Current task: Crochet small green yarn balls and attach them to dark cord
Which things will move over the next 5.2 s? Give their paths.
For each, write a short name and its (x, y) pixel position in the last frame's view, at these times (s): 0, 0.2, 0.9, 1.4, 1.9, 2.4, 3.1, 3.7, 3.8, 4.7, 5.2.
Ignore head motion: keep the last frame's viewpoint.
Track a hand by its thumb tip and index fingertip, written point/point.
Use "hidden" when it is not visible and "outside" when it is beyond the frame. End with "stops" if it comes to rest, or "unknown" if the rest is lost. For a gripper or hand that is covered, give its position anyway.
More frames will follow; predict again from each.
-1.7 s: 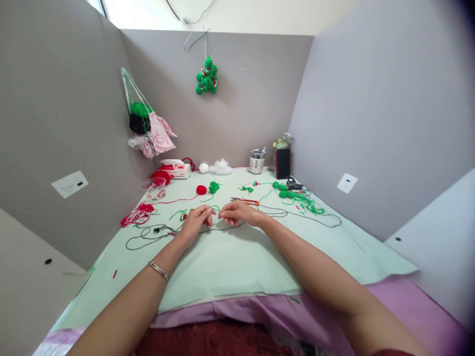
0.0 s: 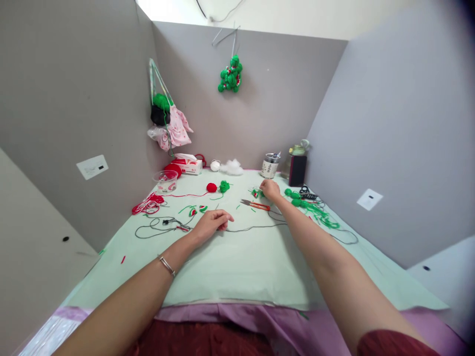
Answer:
small green and red crocheted piece: (262, 193) (258, 195) (235, 204) (225, 217) (224, 208) (225, 209) (228, 212) (227, 208) (227, 208) (227, 210) (229, 213)
left hand: (231, 217)/(233, 222) (231, 217)/(233, 222) (230, 211)/(230, 213) (229, 210)/(223, 214) (229, 213)/(226, 210) (227, 213)/(225, 208) (228, 215)/(229, 215) (228, 212)/(226, 211) (231, 213)/(227, 211) stops
right hand: (261, 189)/(259, 189) (260, 186)/(258, 186) (235, 199)/(239, 201) (226, 211)/(233, 213) (229, 208)/(235, 210) (233, 207)/(229, 206) (233, 217)/(233, 219) (230, 213)/(230, 213) (231, 213)/(231, 214) (238, 206)/(233, 210) (239, 206)/(233, 210)

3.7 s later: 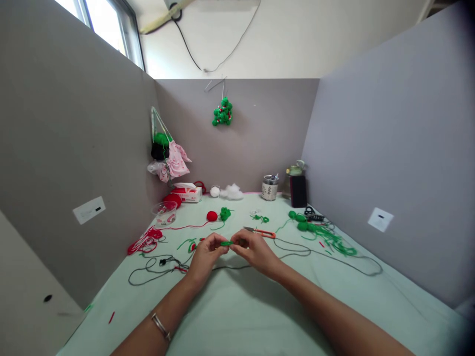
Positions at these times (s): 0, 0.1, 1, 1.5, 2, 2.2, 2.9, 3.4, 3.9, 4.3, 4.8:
small green and red crocheted piece: (226, 244) (226, 245) (227, 247) (229, 249) (233, 255) (233, 255) (232, 253) (232, 253) (229, 257) (223, 242) (220, 241)
left hand: (229, 247)/(226, 245) (232, 248)/(228, 245) (231, 247)/(230, 245) (231, 248)/(231, 247) (234, 254)/(234, 253) (234, 255)/(235, 254) (234, 253)/(233, 251) (234, 253)/(233, 251) (233, 249)/(232, 250) (226, 243)/(223, 243) (224, 240)/(220, 239)
right hand: (232, 247)/(232, 247) (233, 247)/(232, 248) (240, 239)/(235, 243) (240, 238)/(234, 242) (238, 245)/(235, 249) (239, 245)/(236, 249) (240, 240)/(236, 245) (238, 245)/(232, 248) (236, 249)/(228, 253) (231, 252)/(225, 259) (237, 245)/(243, 252)

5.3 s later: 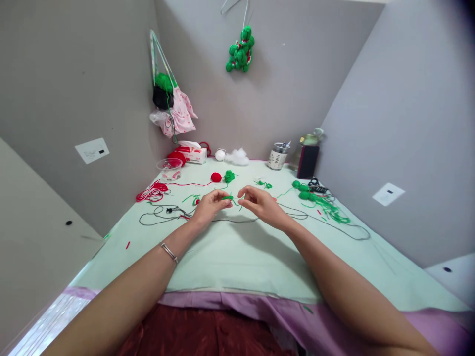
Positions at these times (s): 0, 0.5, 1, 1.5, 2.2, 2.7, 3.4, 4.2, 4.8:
small green and red crocheted piece: (228, 198) (231, 201) (233, 204) (233, 201) (231, 204) (230, 202) (233, 207) stops
left hand: (233, 200)/(229, 198) (237, 205)/(233, 203) (237, 208)/(232, 203) (235, 202)/(231, 201) (235, 205)/(233, 203) (235, 204)/(232, 201) (238, 208)/(235, 206) stops

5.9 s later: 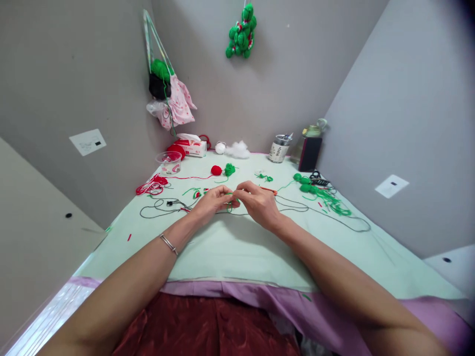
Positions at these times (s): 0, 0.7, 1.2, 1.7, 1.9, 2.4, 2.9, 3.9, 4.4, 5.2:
left hand: (239, 195)/(232, 197) (238, 201)/(233, 199) (236, 195)/(234, 197) (236, 195)/(234, 198) (236, 196)/(234, 199) (239, 204)/(239, 204) (239, 201)/(236, 200) (236, 202)/(238, 199) (238, 202)/(237, 199) (239, 202)/(234, 201)
right hand: (243, 193)/(233, 197) (247, 179)/(249, 186) (248, 187)/(241, 189) (239, 196)/(235, 198) (240, 195)/(235, 199) (244, 191)/(238, 194) (263, 168)/(265, 169) (246, 194)/(243, 197) (244, 195)/(241, 198) (241, 190)/(241, 194)

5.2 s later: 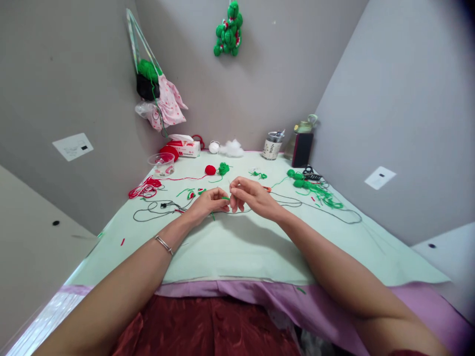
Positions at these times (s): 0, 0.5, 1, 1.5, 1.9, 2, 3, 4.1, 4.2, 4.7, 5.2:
metal yarn needle: (236, 195) (237, 195) (237, 196) (234, 194) (235, 193) (235, 193) (238, 190) hidden hidden hidden (241, 174)
right hand: (233, 188)/(234, 192) (240, 190)/(238, 194) (240, 192)/(237, 197) (238, 192)/(233, 196) (236, 194)/(231, 197) (235, 195)/(228, 197) (239, 187)/(238, 190) (238, 192)/(235, 194) (238, 190)/(232, 193) (230, 195)/(227, 199) (241, 177)/(242, 181)

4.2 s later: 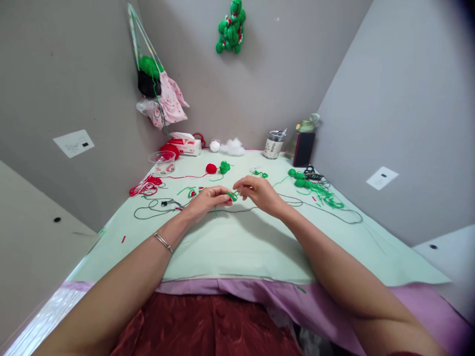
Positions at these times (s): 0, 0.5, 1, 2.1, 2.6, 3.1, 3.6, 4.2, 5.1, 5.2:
metal yarn needle: hidden hidden (241, 173) (234, 189) (234, 188) (235, 190) (234, 192) (234, 193) hidden hidden
right hand: (238, 189)/(233, 192) (230, 193)/(228, 197) (242, 176)/(243, 180) (240, 182)/(239, 186) (236, 184)/(236, 188) (240, 188)/(236, 192) (239, 189)/(236, 193) (239, 190)/(236, 194) (231, 194)/(227, 198) (230, 194)/(227, 198)

